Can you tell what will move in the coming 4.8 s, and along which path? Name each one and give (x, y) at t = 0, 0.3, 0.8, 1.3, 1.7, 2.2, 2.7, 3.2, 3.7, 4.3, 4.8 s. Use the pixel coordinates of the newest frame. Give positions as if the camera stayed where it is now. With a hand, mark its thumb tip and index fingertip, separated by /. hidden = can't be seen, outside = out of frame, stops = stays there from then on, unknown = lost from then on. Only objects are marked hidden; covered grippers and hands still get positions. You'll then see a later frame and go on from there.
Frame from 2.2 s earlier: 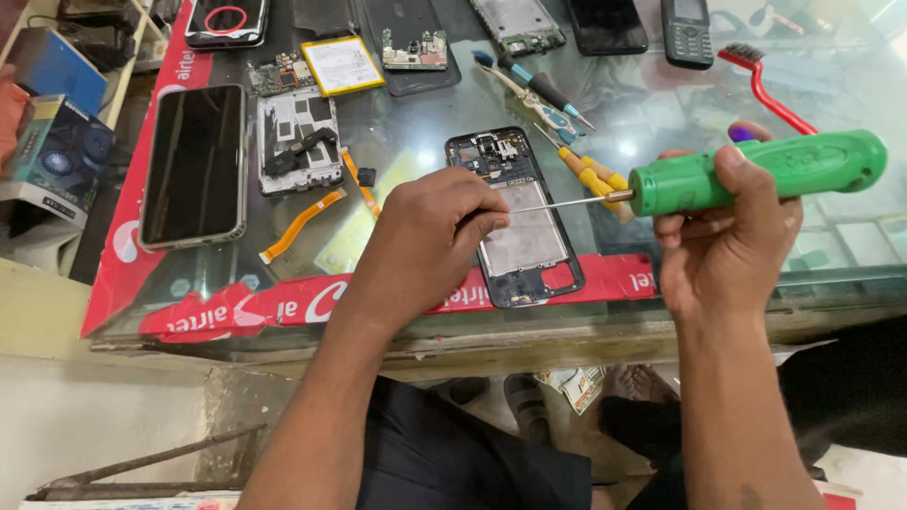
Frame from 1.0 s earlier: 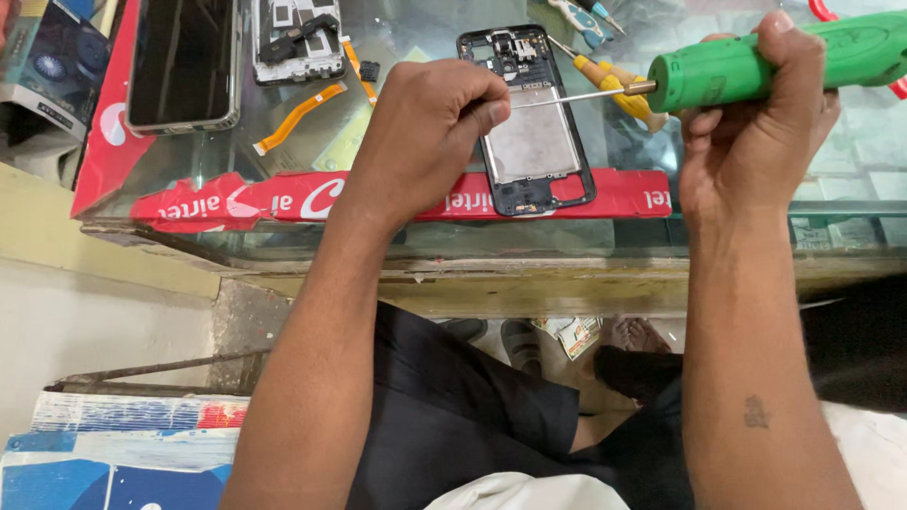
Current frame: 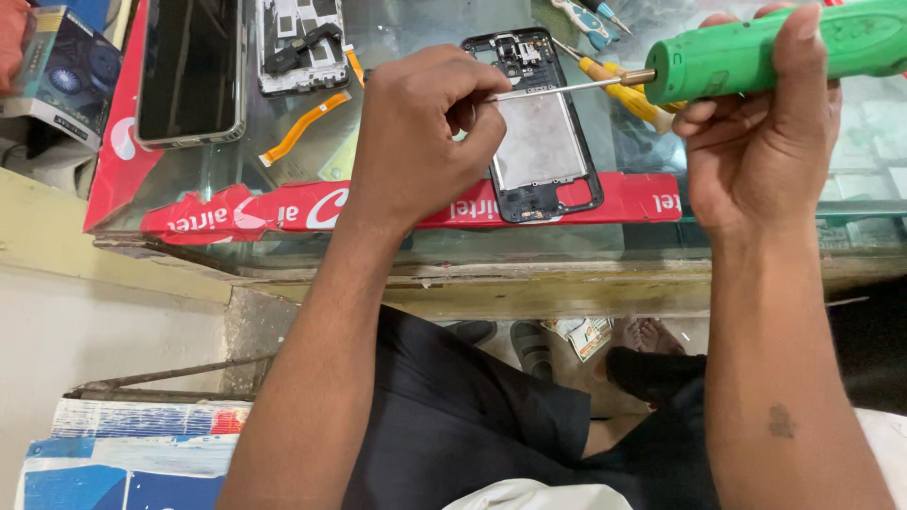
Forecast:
green electric glue remover tool: (758, 55) (746, 58) (728, 60) (758, 52) (747, 54) (735, 66) (764, 61) (753, 73) (740, 89) (762, 82) (763, 69)
left hand: (486, 102)/(496, 86) (483, 110)/(477, 110) (473, 107)/(455, 116) (465, 89)/(481, 61) (473, 98)/(485, 91) (451, 82)/(435, 99) (469, 88)/(485, 72) (471, 82)/(480, 76) (462, 91)/(465, 87) (421, 51)/(424, 62) (473, 87)/(484, 69)
right hand: (805, 52)/(763, 53) (792, 46)/(750, 55) (774, 51)/(737, 57) (808, 40)/(749, 59) (781, 51)/(752, 44) (770, 68)/(740, 67) (803, 66)/(764, 75) (783, 85)/(769, 61) (754, 108)/(752, 80) (777, 73)/(757, 89) (788, 63)/(759, 81)

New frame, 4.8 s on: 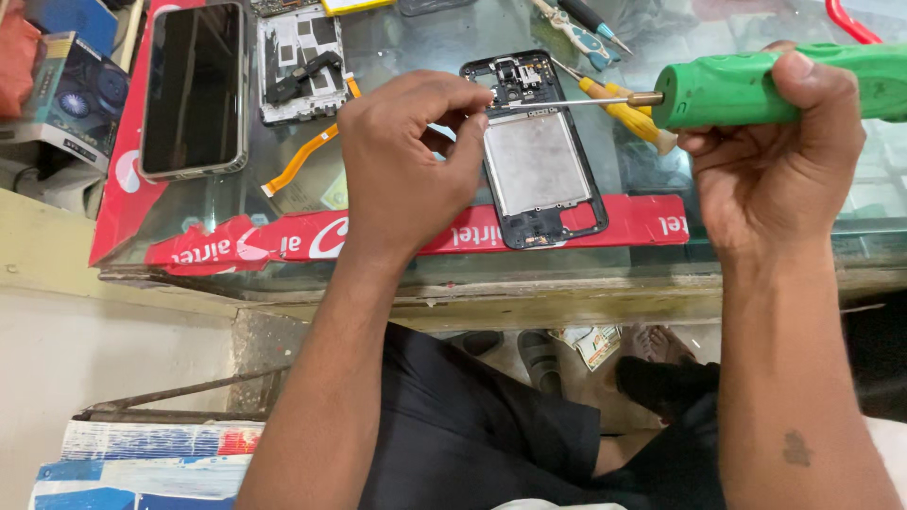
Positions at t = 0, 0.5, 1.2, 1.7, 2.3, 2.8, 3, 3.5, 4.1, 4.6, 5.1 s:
green electric glue remover tool: (768, 86) (769, 94) (758, 92) (735, 104) (762, 92) (764, 90) (757, 91) (741, 99) (760, 92) (764, 87) (767, 87)
left hand: (474, 112)/(484, 94) (434, 96)/(436, 100) (483, 129)/(493, 115) (475, 143)/(446, 150) (475, 131)/(485, 109) (486, 130)/(493, 122) (486, 130)/(493, 119) (482, 140)/(453, 143) (444, 106)/(437, 112) (489, 121)/(493, 100) (494, 114)/(495, 102)
right hand: (794, 80)/(765, 98) (795, 77)/(766, 108) (786, 80)/(764, 101) (755, 97)/(743, 100) (794, 79)/(766, 101) (792, 73)/(763, 102) (786, 75)/(761, 107) (770, 78)/(743, 105) (812, 60)/(774, 98) (797, 67)/(765, 99) (793, 90)/(787, 66)

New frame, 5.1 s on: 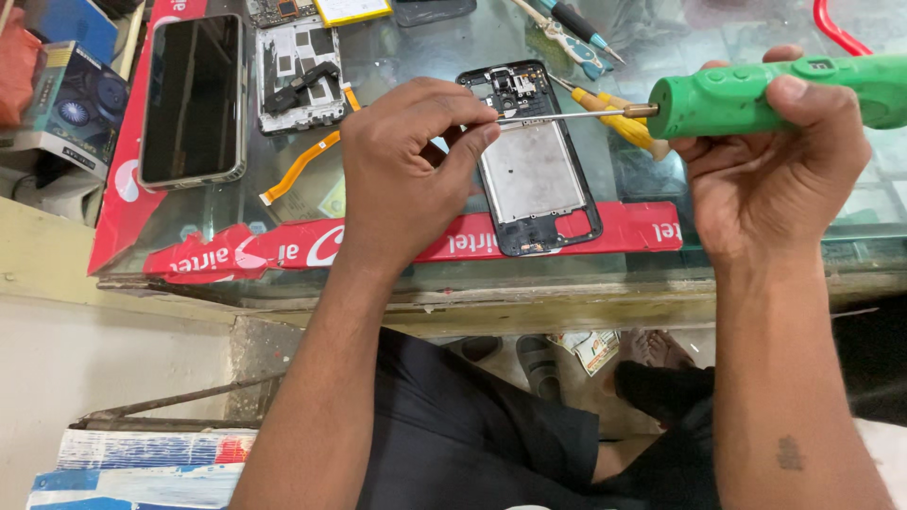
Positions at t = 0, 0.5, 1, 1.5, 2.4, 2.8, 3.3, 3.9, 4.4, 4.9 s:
green electric glue remover tool: (758, 96) (748, 95) (751, 97) (752, 102) (774, 86) (771, 79) (758, 98) (749, 98) (716, 156) (725, 157)
left hand: (489, 123)/(490, 112) (472, 123)/(482, 121) (481, 134)/(482, 128) (483, 136)/(483, 132) (494, 143)/(488, 133) (507, 175)/(497, 173) (450, 110)/(438, 110) (454, 93)/(510, 40) (449, 147)/(544, 60) (453, 152)/(545, 69)
right hand: (784, 99)/(778, 76) (773, 110)/(784, 63) (777, 118)/(789, 50) (757, 143)/(791, 59) (778, 128)/(789, 81) (786, 111)/(768, 57) (771, 90)/(767, 74) (779, 98)/(779, 57) (753, 162)/(739, 144) (738, 192)/(767, 133)

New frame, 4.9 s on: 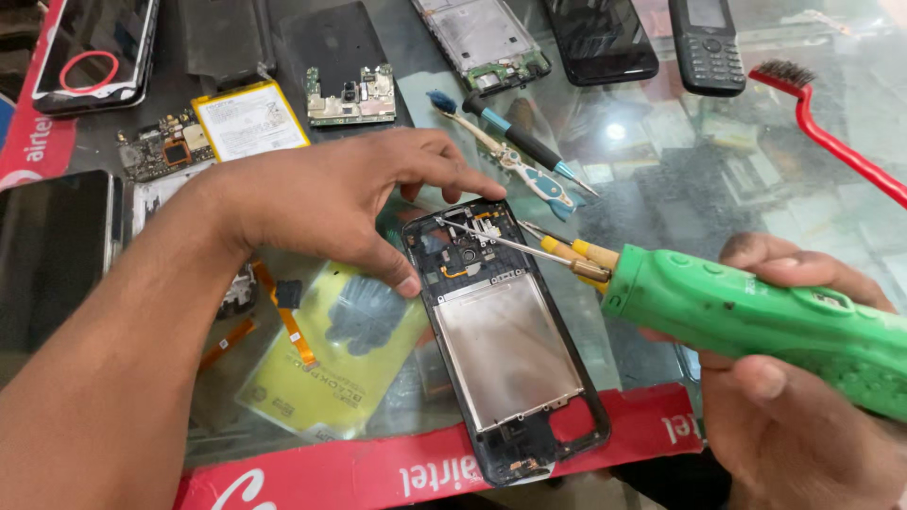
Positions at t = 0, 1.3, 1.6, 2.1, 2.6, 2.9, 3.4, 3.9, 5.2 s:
green electric glue remover tool: (734, 313) (657, 129) (653, 156) (645, 179) (644, 179) (644, 181) (641, 180) (645, 212) (647, 213)
right hand: (761, 367)/(782, 286) (694, 159)/(663, 98) (655, 211)/(622, 120) (647, 226)/(627, 145) (646, 230)/(626, 146) (641, 226)/(613, 143) (634, 225)/(610, 138) (627, 254)/(604, 174) (639, 263)/(609, 190)

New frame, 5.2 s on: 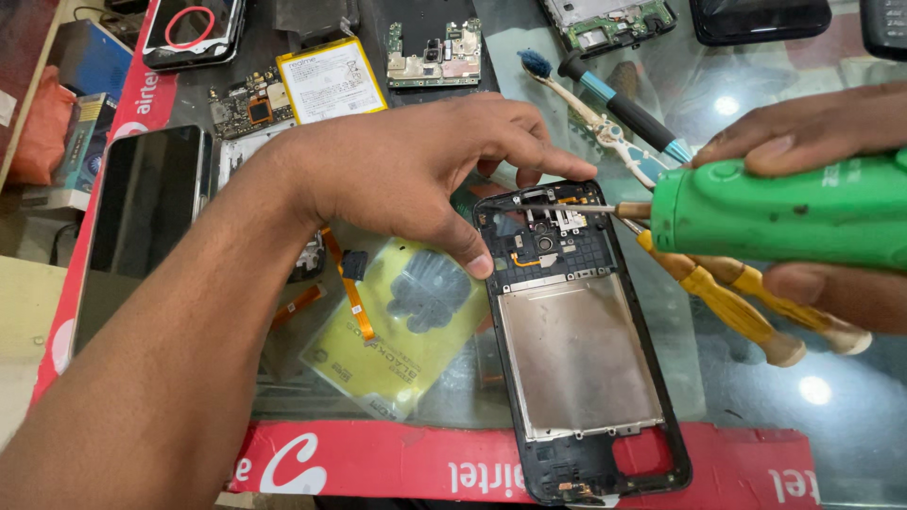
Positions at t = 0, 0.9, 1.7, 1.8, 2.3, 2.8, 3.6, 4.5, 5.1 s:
green electric glue remover tool: (787, 211) (797, 197) (789, 190) (789, 195) (787, 183) (788, 215) (787, 224) (788, 228) (788, 232)
black phone frame with metal plate: (578, 341) (580, 343) (578, 343) (576, 343) (559, 346) (560, 344) (558, 345) (552, 343) (528, 342)
left hand: (474, 278)/(599, 171) (474, 280)/(599, 175) (474, 282)/(604, 171) (472, 281)/(602, 170) (456, 257)/(587, 177) (457, 256)/(588, 179) (457, 256)/(587, 186) (459, 252)/(588, 186) (477, 262)/(592, 190)
right hand: (761, 272)/(738, 179) (771, 273)/(755, 153) (766, 261)/(751, 146) (766, 259)/(752, 149) (766, 240)/(754, 134) (756, 254)/(734, 158) (692, 212)/(624, 189) (788, 260)/(722, 169) (795, 304)/(759, 177)

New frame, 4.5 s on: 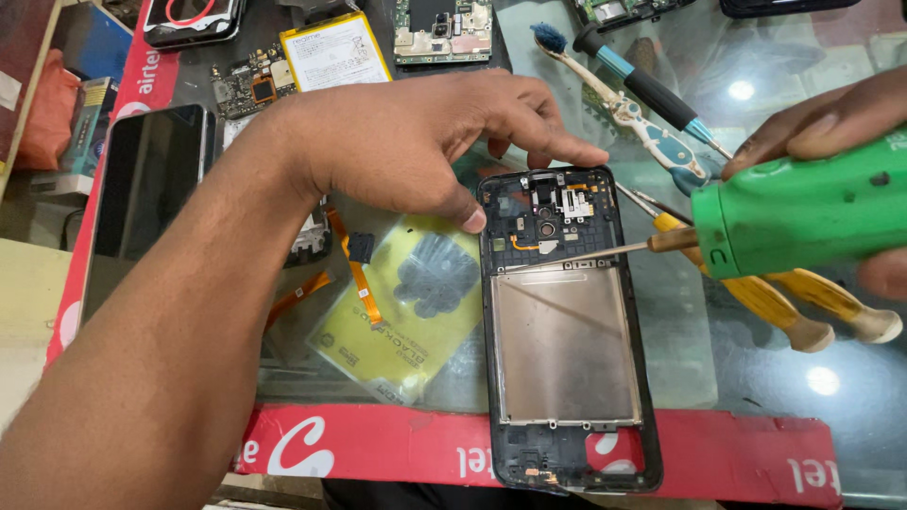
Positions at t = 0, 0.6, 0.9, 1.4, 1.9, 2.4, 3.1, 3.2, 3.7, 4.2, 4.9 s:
green electric glue remover tool: (813, 210) (813, 214) (807, 226) (804, 238) (806, 235) (809, 224) (805, 241) (801, 237) (798, 251) (803, 260) (803, 298)
black phone frame with metal plate: (564, 329) (539, 327) (553, 328) (551, 327) stops
left hand: (469, 236)/(603, 166) (487, 246)/(607, 170) stops
right hand: (811, 244)/(744, 148) (818, 289)/(784, 156) (825, 289)/(787, 155) (806, 246)/(718, 182) (757, 190)/(688, 221) (777, 184)/(704, 209) (783, 193)/(710, 208) (782, 196)/(710, 211) (784, 209)/(716, 230) (791, 251)/(711, 228) (834, 274)/(717, 215)

